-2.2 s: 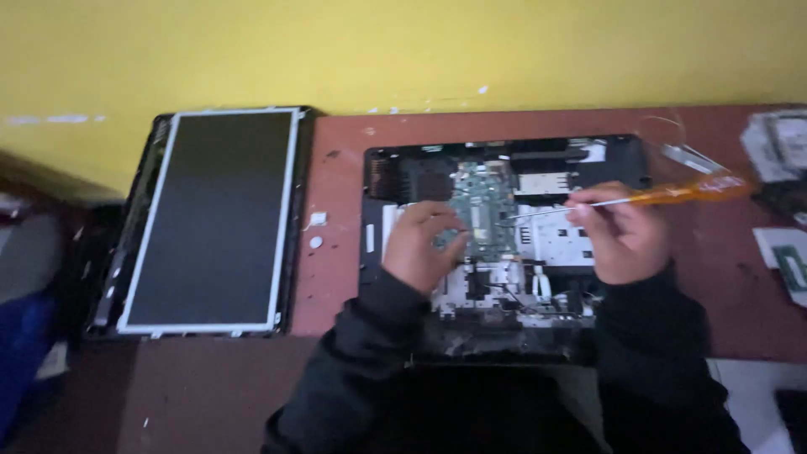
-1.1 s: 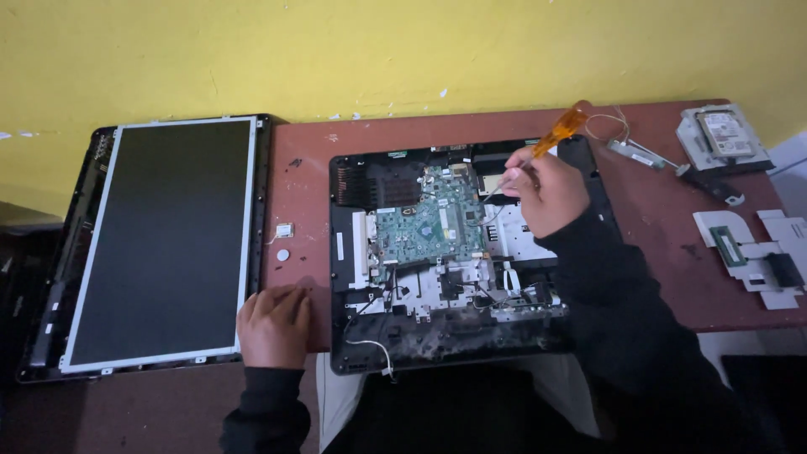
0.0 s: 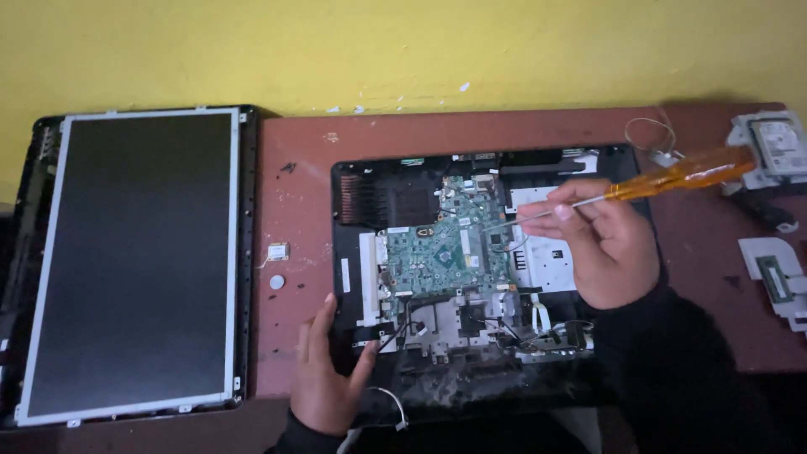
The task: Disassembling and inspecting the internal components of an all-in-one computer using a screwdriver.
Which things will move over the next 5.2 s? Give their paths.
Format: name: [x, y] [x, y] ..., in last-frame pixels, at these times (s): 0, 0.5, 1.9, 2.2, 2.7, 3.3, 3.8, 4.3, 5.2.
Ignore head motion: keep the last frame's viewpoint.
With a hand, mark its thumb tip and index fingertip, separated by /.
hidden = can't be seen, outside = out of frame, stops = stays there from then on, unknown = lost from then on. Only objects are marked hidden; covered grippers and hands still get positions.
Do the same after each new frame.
orange-handled screwdriver: [625, 190] [516, 165] [489, 162] [452, 176] [370, 139] [378, 142] [375, 139] [371, 136] [382, 140]
left hand: [373, 345]/[331, 296] [386, 346]/[348, 295] [380, 343]/[340, 283] [444, 238]/[428, 189] [383, 204]/[398, 224] [381, 205]/[397, 226] [379, 203]/[395, 224] [377, 201]/[392, 221] [383, 205]/[396, 225]
right hand: [560, 206]/[551, 202] [473, 186]/[469, 191] [458, 185]/[442, 179] [428, 206]/[421, 198] [455, 211]/[452, 203] [449, 203]/[453, 202] [451, 211]/[458, 202] [458, 208]/[461, 204] [450, 192]/[446, 188]

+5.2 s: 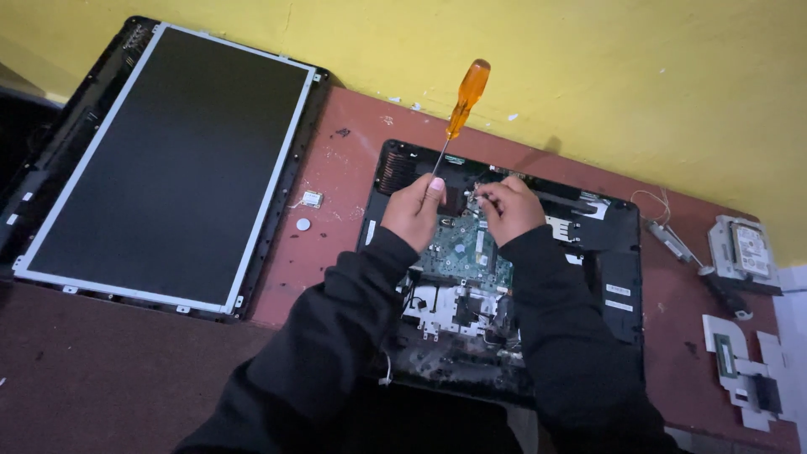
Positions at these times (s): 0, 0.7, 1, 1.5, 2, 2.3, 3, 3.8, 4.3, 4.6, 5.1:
orange-handled screwdriver: [455, 125] [461, 125] [460, 126] [463, 126] [460, 127] [453, 132] [435, 132] [467, 125] [480, 127] stops

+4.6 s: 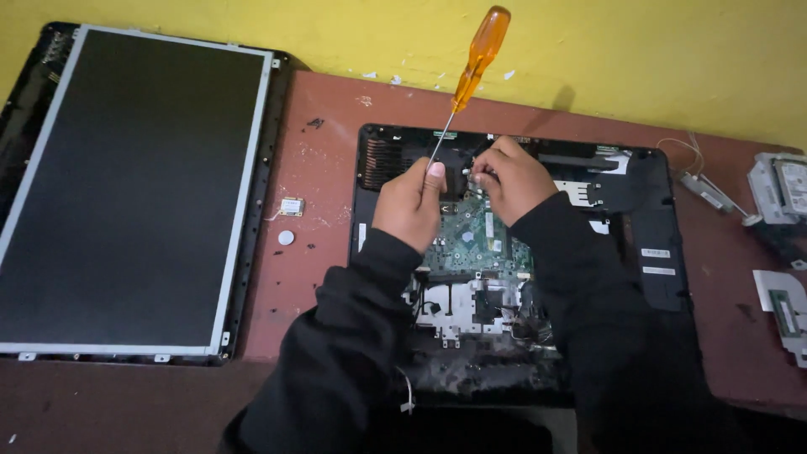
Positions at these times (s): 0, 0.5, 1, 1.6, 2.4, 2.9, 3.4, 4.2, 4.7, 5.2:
orange-handled screwdriver: [463, 96] [463, 94] [463, 94] [466, 94] [587, 149] [586, 138] [577, 138] [578, 136] [577, 133] [565, 133]
left hand: [436, 164]/[439, 193] [436, 163]/[442, 191] [437, 163]/[443, 192] [439, 163]/[443, 190] [467, 182]/[476, 159] [457, 207]/[468, 173] [457, 172]/[465, 144] [458, 177]/[472, 152] stops
right hand: [476, 172]/[479, 172] [475, 165]/[476, 172] [474, 163]/[471, 169] [501, 151]/[495, 142] [589, 158]/[599, 126] [591, 141]/[603, 122] [578, 137]/[595, 119] [581, 135]/[595, 117] [579, 136]/[594, 114] [570, 136]/[577, 118]

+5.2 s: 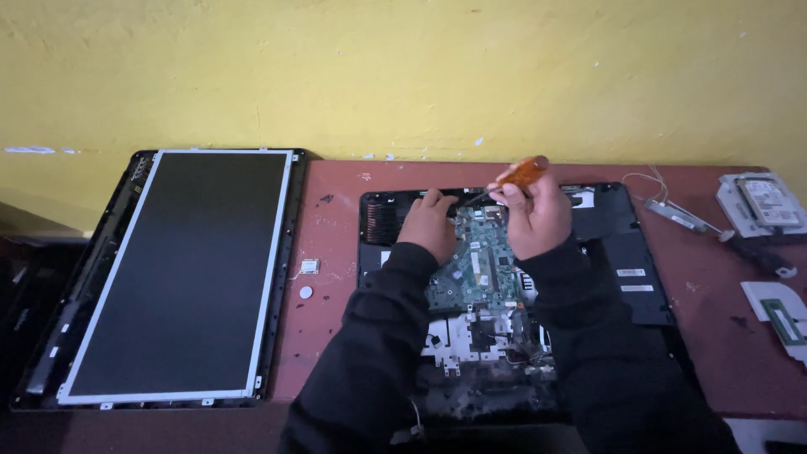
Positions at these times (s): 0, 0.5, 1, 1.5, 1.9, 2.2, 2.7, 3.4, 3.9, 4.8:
orange-handled screwdriver: [509, 180] [474, 147] [467, 134] [470, 134] [467, 135] [467, 134] [474, 133] [474, 131] [476, 129] [464, 127]
left hand: [447, 222]/[455, 202] [450, 211]/[455, 203] [460, 192]/[455, 184] [460, 196]/[455, 190] [461, 195]/[458, 187] [458, 196]/[453, 189] [464, 196]/[446, 197] [464, 200]/[454, 195] stops
right hand: [513, 182]/[518, 168] [466, 163]/[464, 157] [451, 170]/[454, 163] [456, 170]/[458, 164] [454, 173]/[450, 164] [461, 170]/[451, 164] [452, 171]/[451, 163] [455, 137]/[472, 135] [467, 138]/[460, 119] [455, 161]/[456, 154]

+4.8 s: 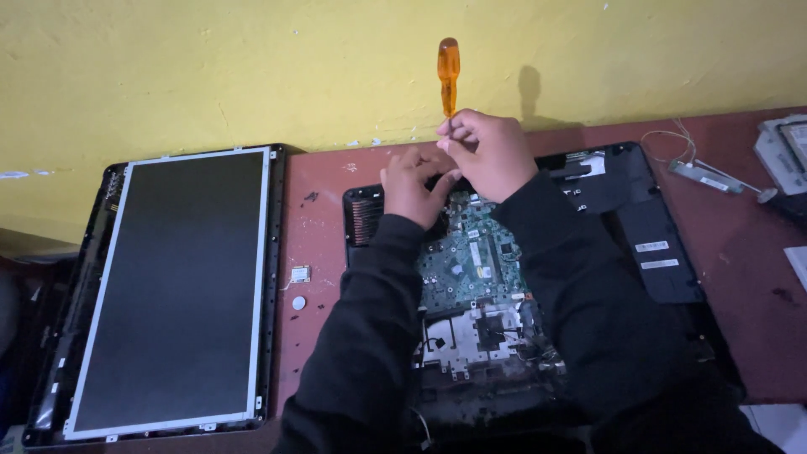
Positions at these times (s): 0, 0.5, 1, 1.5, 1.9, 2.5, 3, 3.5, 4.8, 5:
orange-handled screwdriver: [449, 103] [450, 104] [453, 102] [448, 104] [456, 95] [518, 57] [570, 166] [568, 164] [565, 170] [554, 160]
left hand: [459, 177]/[447, 174] [460, 177]/[452, 172] [463, 174]/[447, 178] [466, 179]/[456, 173] [461, 198]/[453, 182] [453, 190]/[450, 182] [342, 228]/[321, 221] [318, 322]/[315, 324] [306, 327]/[315, 319] [316, 326]/[319, 318]
right hand: [443, 143]/[443, 135] [444, 141]/[445, 138] [449, 141]/[442, 138] [446, 142]/[443, 137] [455, 130]/[449, 130] [484, 113]/[479, 105] [528, 201]/[527, 198] [529, 197]/[528, 194] [522, 197]/[524, 194] [508, 185]/[509, 180]

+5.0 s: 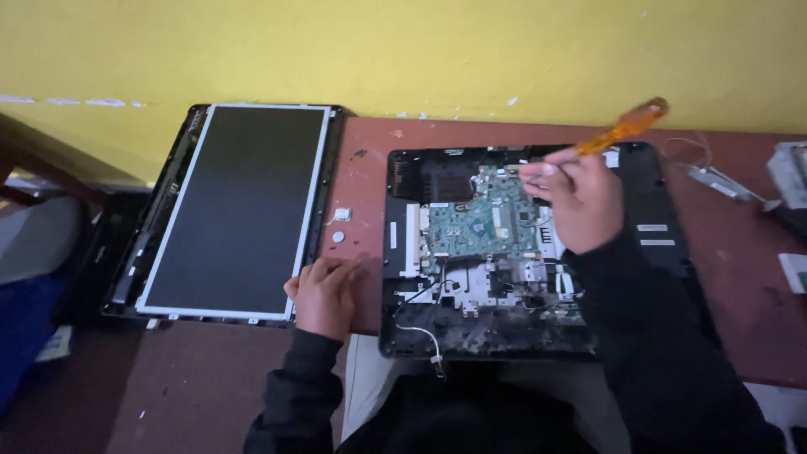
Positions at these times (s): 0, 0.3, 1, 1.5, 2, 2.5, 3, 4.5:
orange-handled screwdriver: [593, 145] [541, 146] [532, 148] [493, 132] [495, 128] [488, 133] [494, 130] [503, 127]
left hand: [352, 273]/[355, 268] [355, 287]/[364, 269] [373, 288]/[384, 276] [491, 194]/[484, 180] [478, 189]/[478, 181] [481, 190]/[473, 185] [480, 184]/[478, 177] [478, 176]/[469, 168]
right hand: [548, 164]/[549, 160] [515, 160]/[512, 168] [504, 166]/[502, 174] [476, 159]/[479, 155] [473, 143]/[501, 118] [492, 139]/[477, 132] [478, 154]/[483, 154] [486, 156]/[482, 145]

